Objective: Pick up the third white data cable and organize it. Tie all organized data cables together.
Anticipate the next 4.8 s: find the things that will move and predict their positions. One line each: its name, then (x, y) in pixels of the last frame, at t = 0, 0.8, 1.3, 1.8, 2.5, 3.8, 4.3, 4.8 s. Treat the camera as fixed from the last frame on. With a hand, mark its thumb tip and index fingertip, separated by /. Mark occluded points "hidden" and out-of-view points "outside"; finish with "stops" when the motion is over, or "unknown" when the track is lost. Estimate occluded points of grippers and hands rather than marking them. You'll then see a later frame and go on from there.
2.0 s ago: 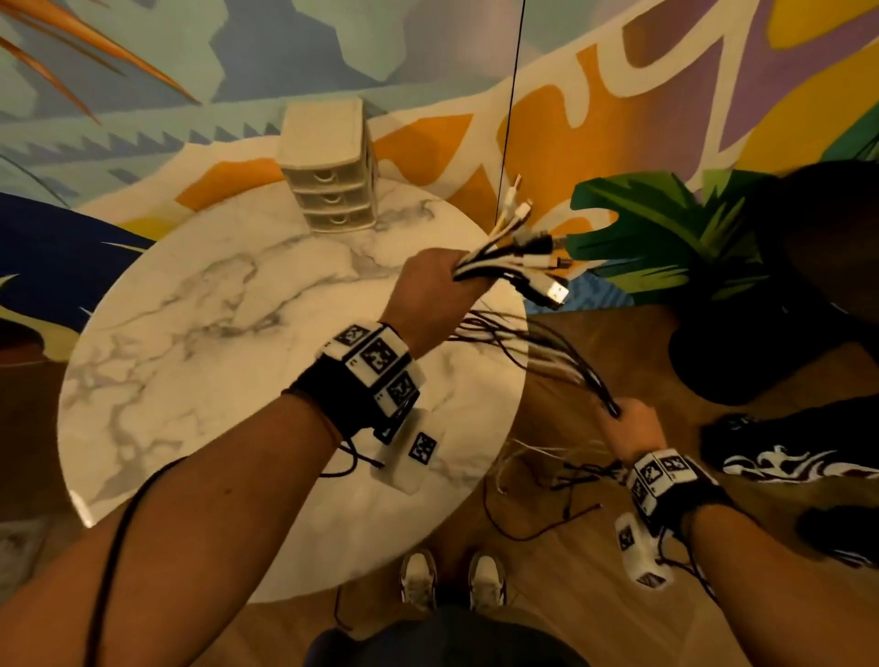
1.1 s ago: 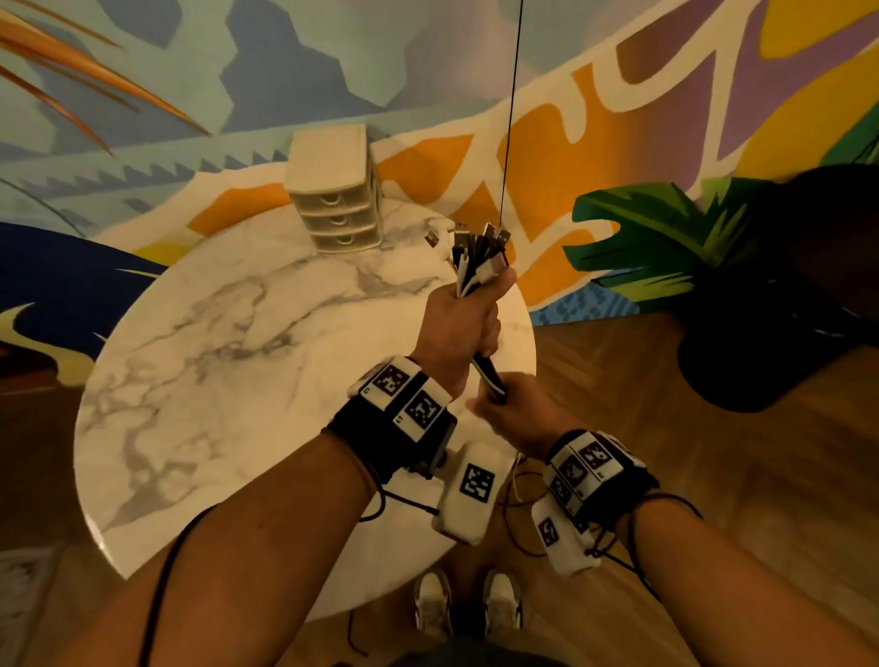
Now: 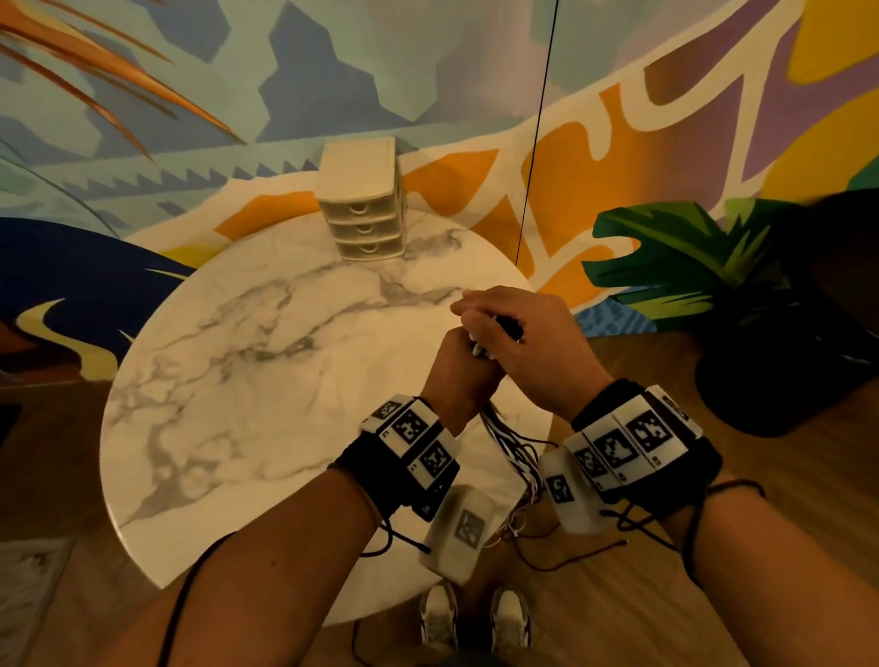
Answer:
bundle of black and white data cables: (494, 406) (487, 360) (493, 388) (471, 304) (448, 295) (471, 368) (490, 363) (485, 331)
left hand: (509, 345)/(518, 352) (518, 371)/(511, 378) (520, 372)/(511, 380) (513, 290)/(491, 315) (445, 237)/(458, 273) (488, 360)/(485, 384) (490, 329)/(491, 334) (516, 328)/(520, 340)
right hand: (471, 305)/(453, 300) (484, 259)/(446, 254) (459, 298)/(455, 305) (469, 388)/(478, 408) (478, 377)/(488, 371) (490, 346)/(508, 396) (504, 343)/(480, 395) (480, 395)/(517, 385)

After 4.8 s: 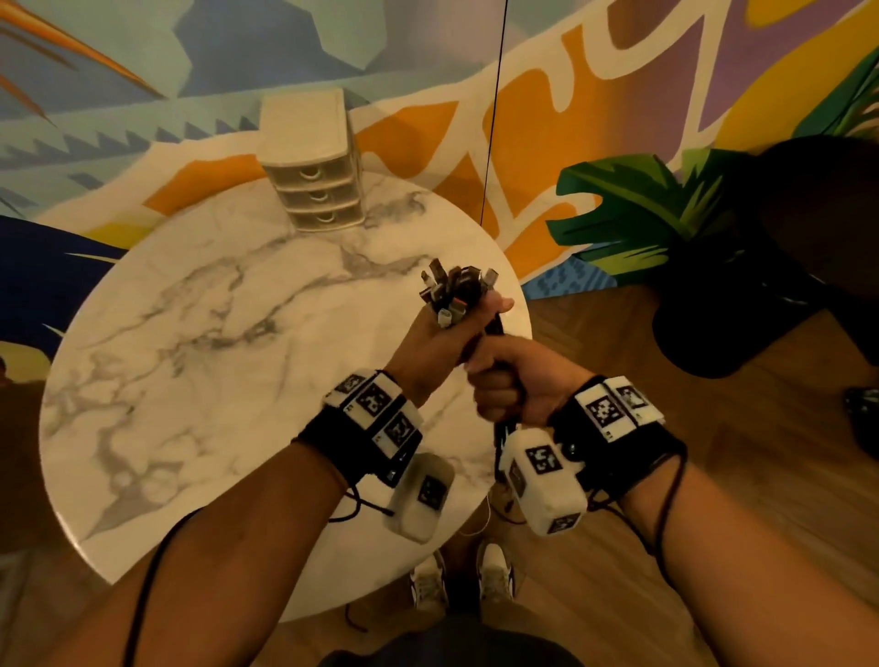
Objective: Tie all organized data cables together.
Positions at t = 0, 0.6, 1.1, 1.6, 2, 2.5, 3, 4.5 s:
bundle of black and white data cables: (467, 303) (468, 296) (465, 297) (453, 283) (418, 293) (421, 279) (459, 313) (426, 355)
left hand: (499, 298)/(503, 309) (490, 288)/(491, 297) (477, 277)/(476, 284) (480, 288)/(497, 298) (441, 272)/(432, 298) (422, 260)/(410, 293) (482, 306)/(459, 318) (419, 348)/(390, 335)
right hand: (467, 372)/(504, 358) (467, 354)/(479, 359) (456, 354)/(471, 365) (447, 362)/(473, 354) (426, 389)/(441, 388) (419, 390)/(449, 387) (523, 340)/(543, 342) (614, 428)/(628, 425)

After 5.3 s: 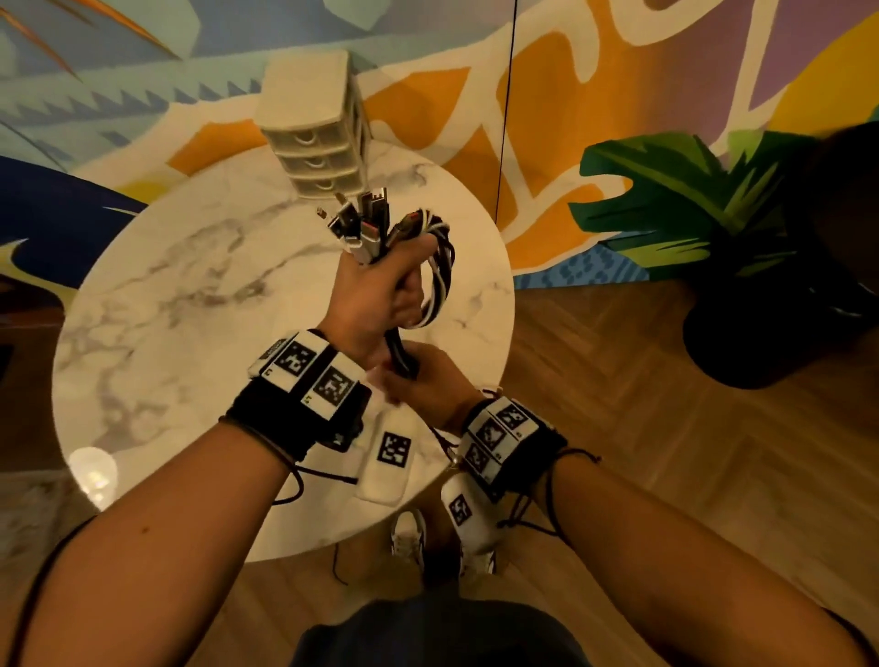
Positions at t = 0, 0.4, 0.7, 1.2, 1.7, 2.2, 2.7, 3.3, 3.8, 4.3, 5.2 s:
bundle of black and white data cables: (409, 254) (392, 325) (397, 345) (404, 334) (389, 279) (348, 207) (331, 222) (388, 387) (380, 342) (390, 297) (366, 305)
left hand: (428, 242)/(406, 274) (412, 338)/(397, 345) (399, 372)/(372, 376) (407, 355)/(406, 336) (387, 276)/(369, 287) (350, 170)/(356, 198) (322, 179)/(328, 220) (370, 422)/(378, 408) (344, 389)/(355, 369) (373, 314)/(383, 304) (391, 287)/(391, 315)
right hand: (365, 375)/(375, 379) (445, 361)/(460, 367) (425, 361)/(446, 360) (420, 327)/(430, 323) (463, 352)/(469, 370) (377, 328)/(400, 303) (406, 327)/(435, 362) (403, 340)/(436, 365) (397, 301)/(421, 333) (420, 273)/(403, 317) (362, 366)/(353, 374)

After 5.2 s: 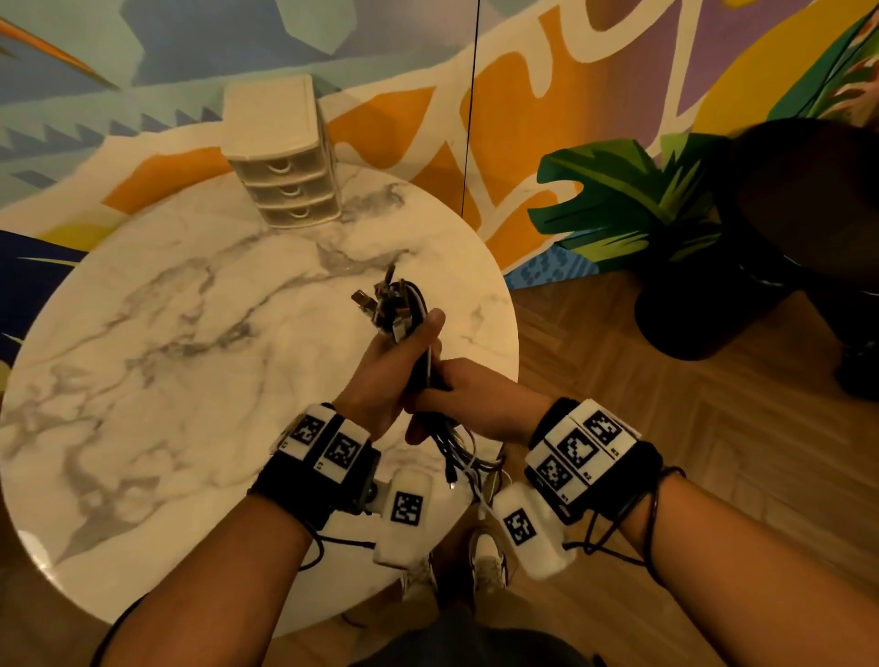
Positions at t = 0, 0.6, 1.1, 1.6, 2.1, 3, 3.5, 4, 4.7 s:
bundle of black and white data cables: (412, 337) (453, 352) (515, 371) (470, 349) (434, 296) (423, 314) (400, 307) (391, 283) (391, 284)
left hand: (446, 316)/(438, 343) (473, 351)/(472, 350) (547, 377)/(541, 381) (472, 380)/(472, 384) (455, 312)/(464, 323) (455, 345)/(445, 327) (439, 331)/(440, 307) (398, 283)/(409, 271) (403, 287)/(421, 292)
right hand: (413, 400)/(403, 409) (426, 478)/(451, 489) (546, 465)/(562, 472) (507, 362)/(538, 378) (459, 274)/(443, 303) (449, 329)/(439, 342) (442, 315)/(409, 314) (442, 301)/(390, 323) (419, 251)/(399, 283)

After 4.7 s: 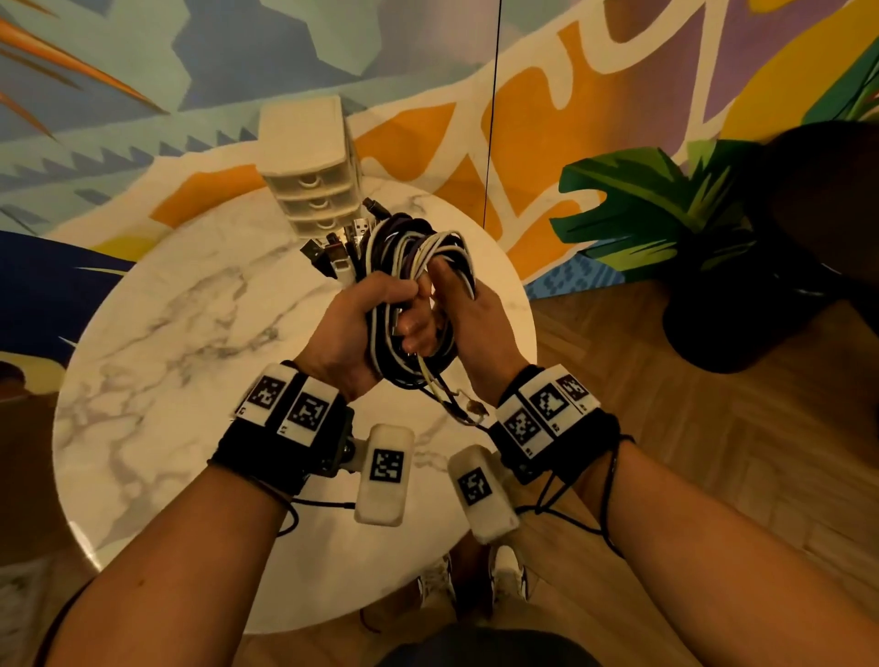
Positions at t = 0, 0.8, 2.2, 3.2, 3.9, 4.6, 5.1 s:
bundle of black and white data cables: (407, 289) (385, 226) (401, 221) (380, 362) (402, 320) (427, 369) (463, 346)
left hand: (417, 291)/(434, 296) (380, 228)/(403, 229) (402, 213)/(421, 216) (396, 392)/(397, 389) (415, 330)/(424, 335) (442, 409)/(444, 405) (474, 373)/(464, 379)
right hand: (434, 258)/(416, 288) (438, 417)/(450, 434) (422, 381)/(424, 389) (518, 334)/(534, 356) (415, 429)/(415, 446) (469, 388)/(486, 400) (471, 308)/(486, 340)

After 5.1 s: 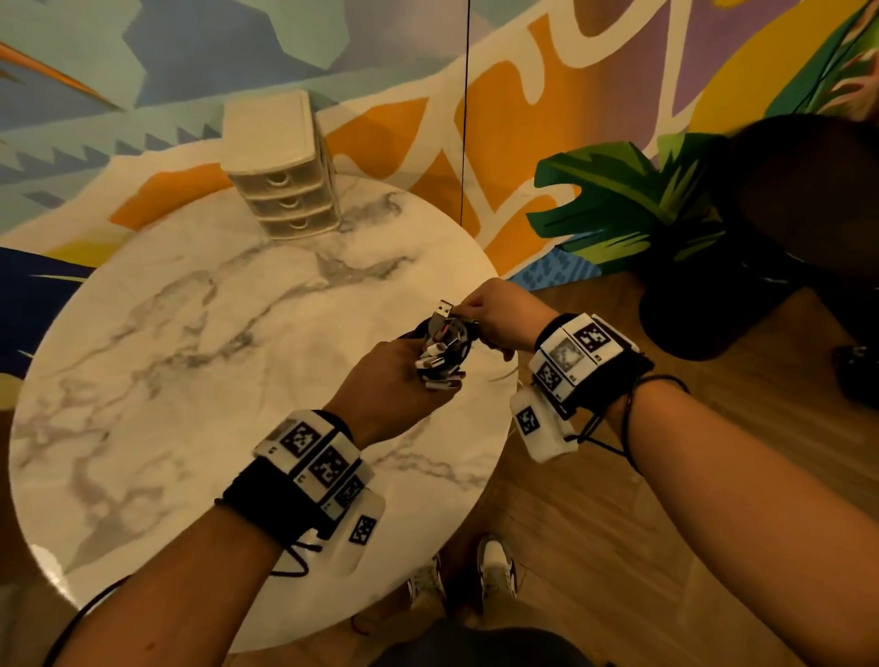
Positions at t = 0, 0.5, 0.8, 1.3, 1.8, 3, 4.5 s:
bundle of black and white data cables: (442, 347) (397, 304) (385, 295) (402, 303) (404, 308) (401, 331) (396, 331)
left hand: (454, 374)/(444, 381) (423, 282)/(436, 319) (401, 255)/(419, 292) (411, 298)/(451, 278) (434, 328)/(474, 303) (418, 309)/(435, 318) (421, 365)/(414, 366)
right hand: (449, 308)/(465, 339) (428, 293)/(433, 331) (393, 342)/(394, 406) (430, 372)/(459, 390) (449, 382)/(476, 396) (432, 312)/(430, 356) (445, 310)/(450, 335)

